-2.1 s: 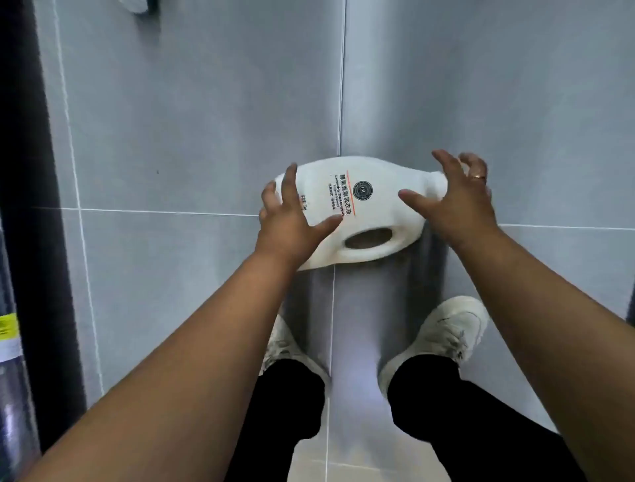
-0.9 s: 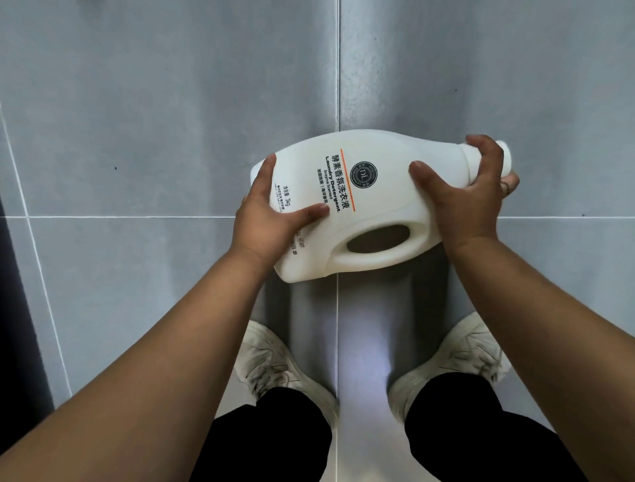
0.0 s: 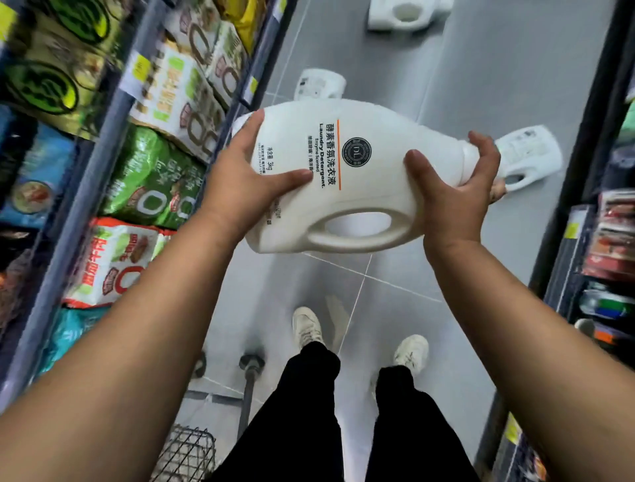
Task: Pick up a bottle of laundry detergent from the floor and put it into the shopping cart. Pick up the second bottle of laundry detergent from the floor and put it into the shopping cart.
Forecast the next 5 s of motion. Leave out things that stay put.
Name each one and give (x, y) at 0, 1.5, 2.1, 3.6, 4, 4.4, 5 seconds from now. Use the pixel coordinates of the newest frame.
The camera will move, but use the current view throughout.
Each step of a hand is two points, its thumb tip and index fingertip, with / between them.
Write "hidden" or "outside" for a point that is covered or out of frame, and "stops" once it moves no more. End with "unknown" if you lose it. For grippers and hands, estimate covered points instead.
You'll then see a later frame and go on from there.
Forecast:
white laundry detergent bottle: (347, 174) outside outside outside outside outside hidden
left hand: (306, 175)/(257, 114) outside outside outside outside unknown

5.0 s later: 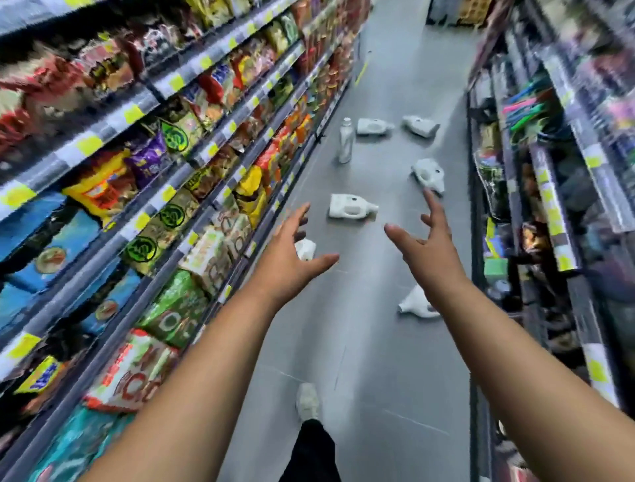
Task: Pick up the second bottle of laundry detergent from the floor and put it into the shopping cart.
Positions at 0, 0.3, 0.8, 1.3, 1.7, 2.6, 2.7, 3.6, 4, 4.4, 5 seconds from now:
white laundry detergent bottle: (420, 303) (420, 303) (420, 303) (420, 303) (420, 303) (434, 293) (435, 288) (537, 202) (560, 313) outside outside
left hand: (340, 250)/(312, 201) (394, 209)/(383, 172) (444, 217)/(443, 192) (445, 243)/(447, 231) (429, 279)/(425, 265) (429, 289)/(426, 278) (430, 283)/(427, 272) (515, 183)/(559, 166) (536, 270)/outside outside unknown
right hand: (391, 223)/(429, 185) (445, 204)/(481, 182) (480, 213)/(507, 204) (465, 234)/(479, 234) (448, 280)/(463, 283) (446, 285)/(464, 293) (449, 279)/(466, 289) (569, 197)/(607, 245) (605, 317)/(629, 430) outside outside

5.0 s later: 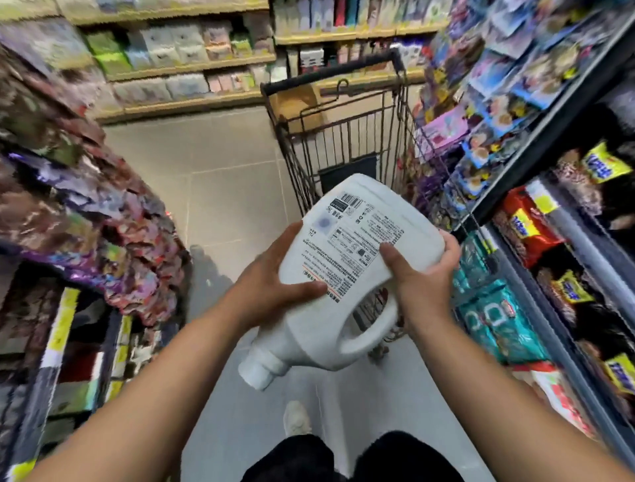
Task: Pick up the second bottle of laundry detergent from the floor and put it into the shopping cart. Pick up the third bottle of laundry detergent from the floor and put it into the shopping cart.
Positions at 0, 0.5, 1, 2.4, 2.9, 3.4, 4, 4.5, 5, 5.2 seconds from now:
white laundry detergent bottle: (347, 273) (416, 211) (409, 199) (402, 215) (402, 215) (397, 212) (395, 215) hidden hidden hidden
left hand: (333, 286)/(316, 215) (402, 211)/(404, 172) (396, 196)/(415, 178) (389, 222)/(414, 205) (380, 219)/(410, 205) (388, 217)/(416, 199) (467, 251)/(511, 234) outside outside outside
right hand: (389, 246)/(437, 232) (445, 214)/(486, 228) (430, 216)/(459, 238) (403, 232)/(410, 261) (401, 231)/(408, 260) (404, 231)/(420, 262) (490, 267)/(533, 295) outside unknown

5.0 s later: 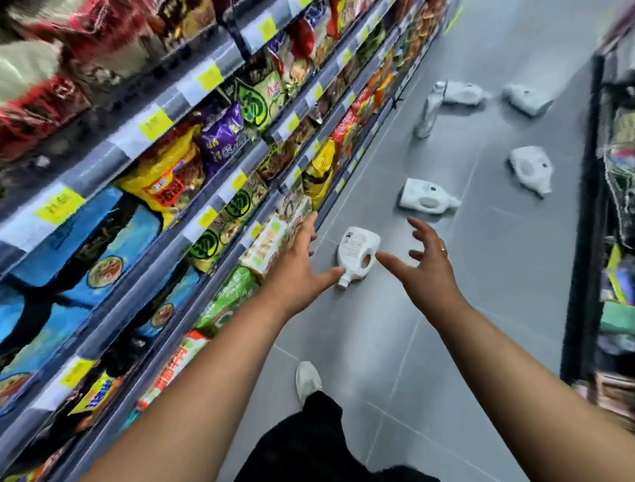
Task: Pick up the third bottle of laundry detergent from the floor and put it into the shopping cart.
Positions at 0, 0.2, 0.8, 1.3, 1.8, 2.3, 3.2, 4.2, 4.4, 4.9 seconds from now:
white laundry detergent bottle: (356, 253) (356, 253) (356, 253) (356, 253) (356, 257) (359, 226) (295, 156) outside outside outside
left hand: (343, 266)/(313, 210) (346, 241)/(326, 191) (363, 213)/(346, 192) (355, 240)/(337, 228) (357, 259)/(340, 258) (355, 231)/(334, 225) (295, 188)/(240, 166) unknown
right hand: (379, 247)/(408, 213) (379, 219)/(404, 194) (377, 201)/(392, 188) (365, 231)/(378, 221) (362, 243)/(373, 235) (366, 213)/(380, 208) (306, 127)/(321, 104) outside unknown

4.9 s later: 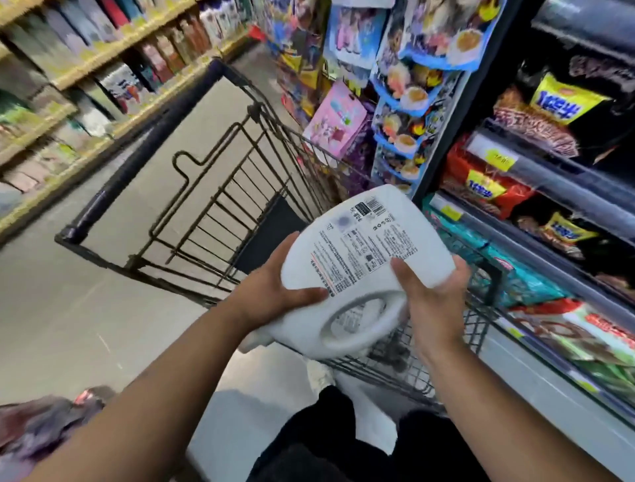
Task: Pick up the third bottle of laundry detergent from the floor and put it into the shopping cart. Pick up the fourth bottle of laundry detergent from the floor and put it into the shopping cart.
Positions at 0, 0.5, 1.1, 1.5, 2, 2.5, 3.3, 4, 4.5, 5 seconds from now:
white laundry detergent bottle: (355, 273) (351, 256) (344, 253) (345, 252) (347, 246) (346, 242) (543, 445) hidden hidden hidden
left hand: (326, 291)/(310, 234) (335, 259)/(334, 223) (332, 255)/(334, 227) (332, 273)/(340, 229) (337, 263)/(349, 219) (344, 256)/(344, 219) outside unknown
right hand: (393, 263)/(434, 251) (381, 265)/(410, 273) (355, 265)/(396, 274) (351, 270)/(396, 268) (357, 271)/(402, 270) (360, 260)/(406, 253) outside unknown

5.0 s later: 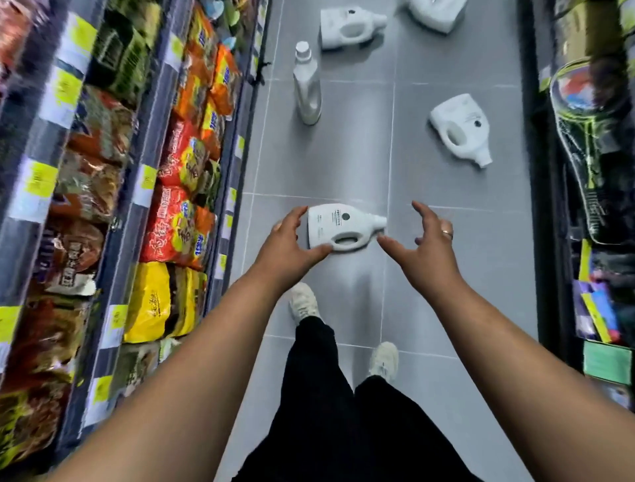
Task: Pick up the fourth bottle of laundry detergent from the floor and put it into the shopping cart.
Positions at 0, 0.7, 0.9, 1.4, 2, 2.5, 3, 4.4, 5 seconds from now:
white laundry detergent bottle: (342, 227) (342, 227) (342, 227) (341, 228) (326, 180) (240, 66) hidden hidden hidden
left hand: (330, 244)/(306, 204) (327, 216)/(307, 201) (327, 219)/(308, 204) (324, 221)/(316, 209) (289, 170)/(276, 148) (104, 71)/(11, 3) unknown
right hand: (380, 235)/(412, 200) (360, 227)/(377, 216) (360, 225)/(379, 215) (357, 220)/(377, 215) (355, 162)/(393, 148) outside unknown

